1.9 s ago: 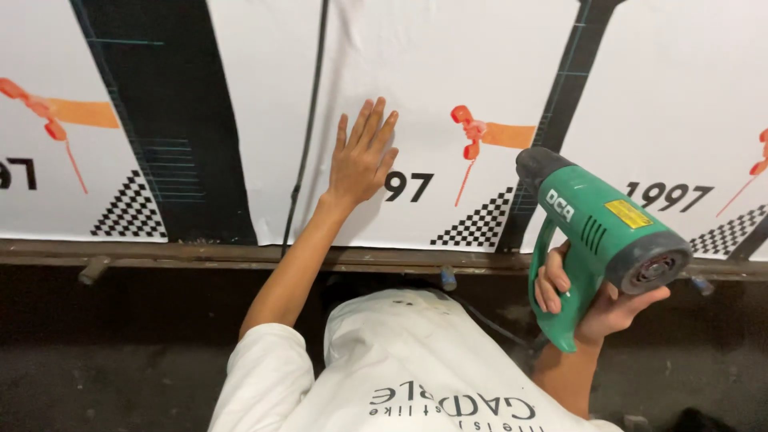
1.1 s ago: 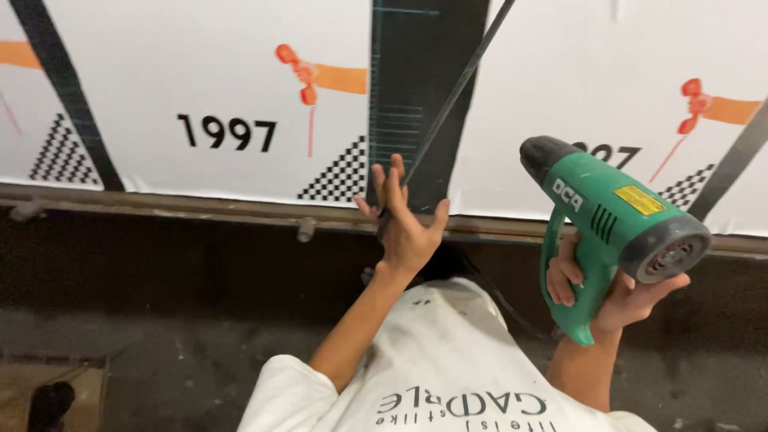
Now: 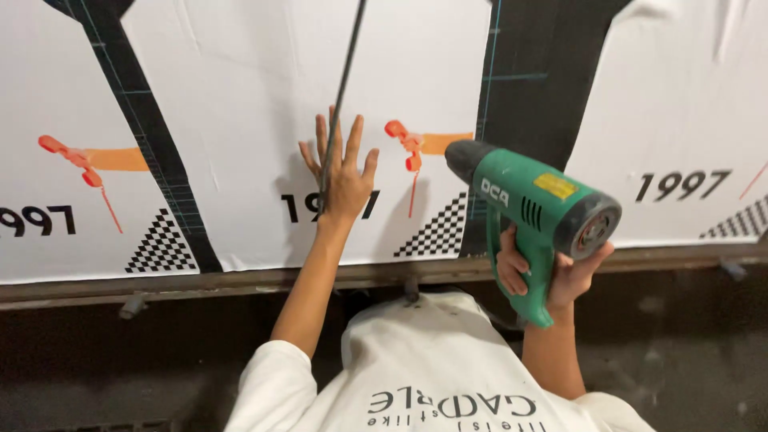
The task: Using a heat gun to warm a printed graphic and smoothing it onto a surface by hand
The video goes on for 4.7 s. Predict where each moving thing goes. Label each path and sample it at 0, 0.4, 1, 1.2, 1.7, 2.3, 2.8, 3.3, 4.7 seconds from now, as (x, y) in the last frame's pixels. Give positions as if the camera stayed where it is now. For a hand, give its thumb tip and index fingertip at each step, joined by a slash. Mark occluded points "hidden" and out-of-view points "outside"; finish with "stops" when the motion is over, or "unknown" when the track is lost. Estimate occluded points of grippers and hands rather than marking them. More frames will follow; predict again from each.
green heat gun: (530, 206) (574, 193) (555, 213) (552, 211) (530, 197) (544, 208) (537, 230) (519, 256) (526, 179)
black power cord: (340, 98) (338, 108) (364, 108) (368, 108) (369, 109) (371, 113) (371, 115) (377, 114) (412, 121)
left hand: (373, 149)/(359, 119) (365, 160)/(345, 128) (404, 149)/(387, 114) (402, 144)/(390, 113) (401, 144)/(391, 112) (400, 145)/(388, 109) (401, 143)/(390, 107) (402, 141)/(391, 108) (340, 393)/(340, 375)
right hand: (607, 251)/(506, 234) (637, 252)/(535, 225) (627, 265)/(525, 241) (625, 266)/(522, 243) (607, 245)/(504, 219) (618, 258)/(516, 240) (610, 274)/(512, 257) (593, 289)/(516, 306) (611, 221)/(508, 214)

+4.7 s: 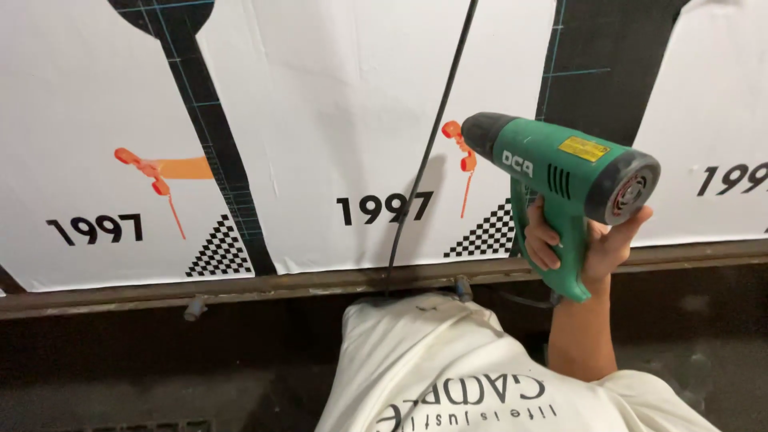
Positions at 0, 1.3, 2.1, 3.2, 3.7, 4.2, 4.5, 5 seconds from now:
green heat gun: (556, 175) (558, 213) (567, 237) (603, 197) (566, 241) (552, 245) (567, 235) (577, 215)
black power cord: (438, 120) (400, 108) (433, 98) (416, 99) (406, 108) (429, 146) (380, 166) (225, 156)
left hand: (373, 385)/(372, 368) (419, 141)/(407, 110) (481, 135)/(464, 94) (445, 123)/(437, 89) (425, 183)/(383, 174) (439, 233)/(399, 207) (396, 233)/(355, 212) (281, 230)/(240, 227)
right hand: (649, 217)/(537, 212) (645, 252)/(538, 244) (649, 275)/(548, 258) (679, 255)/(565, 230) (651, 287)/(544, 268) (633, 296)/(529, 278) (653, 281)/(546, 270) (670, 263)/(550, 251)

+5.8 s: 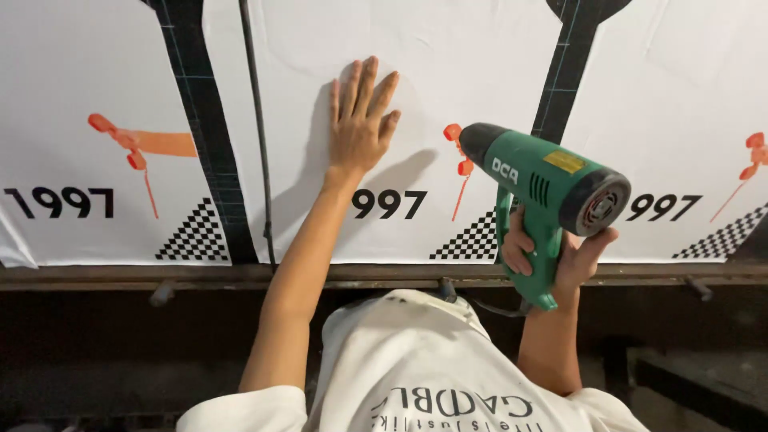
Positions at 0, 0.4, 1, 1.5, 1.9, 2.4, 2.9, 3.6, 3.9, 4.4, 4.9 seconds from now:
green heat gun: (540, 186) (533, 183) (544, 187) (537, 214) (539, 224) (572, 197) (584, 200) (597, 205) (556, 217) (526, 233) (517, 254)
left hand: (401, 110)/(402, 75) (398, 106)/(399, 71) (401, 107)/(398, 73) (395, 103)/(393, 69) (394, 103)/(391, 68) (396, 107)/(390, 72) (393, 108)/(388, 74) (391, 107)/(387, 73) (392, 105)/(387, 71) stops
right hand: (615, 236)/(513, 216) (601, 234)/(504, 220) (607, 243)/(514, 226) (600, 265)/(510, 246) (600, 276)/(530, 237) (629, 261)/(534, 233) (640, 259)/(551, 239) (646, 264)/(556, 232) (617, 270)/(524, 251) (589, 280)/(500, 257) (578, 295)/(501, 285)

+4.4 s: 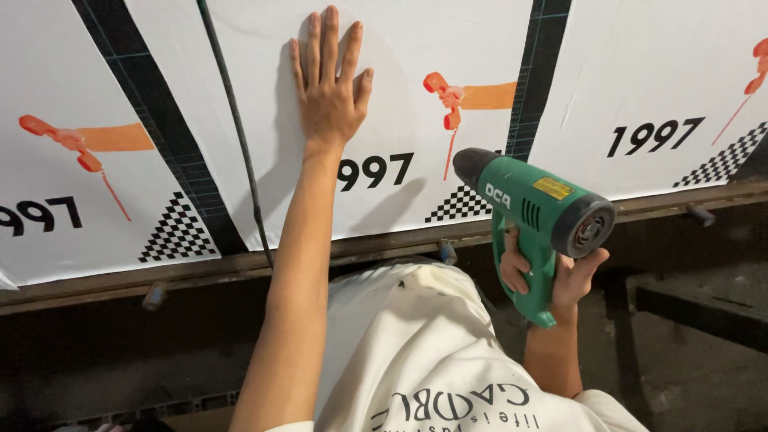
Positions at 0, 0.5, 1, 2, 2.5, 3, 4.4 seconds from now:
green heat gun: (532, 208) (523, 231) (543, 197) (550, 152) (565, 173) (600, 157) (513, 224)
left hand: (369, 66)/(358, 25) (367, 63)/(357, 23) (371, 65)/(358, 24) (374, 71)/(365, 27) (375, 73)/(368, 33) (446, 143)/(452, 105) (404, 135)/(407, 100)
right hand: (606, 257)/(504, 235) (593, 274)/(507, 265) (613, 252)/(514, 233) (636, 219)/(515, 192) (643, 231)/(531, 211) (671, 232)/(557, 195) (592, 258)/(498, 250)

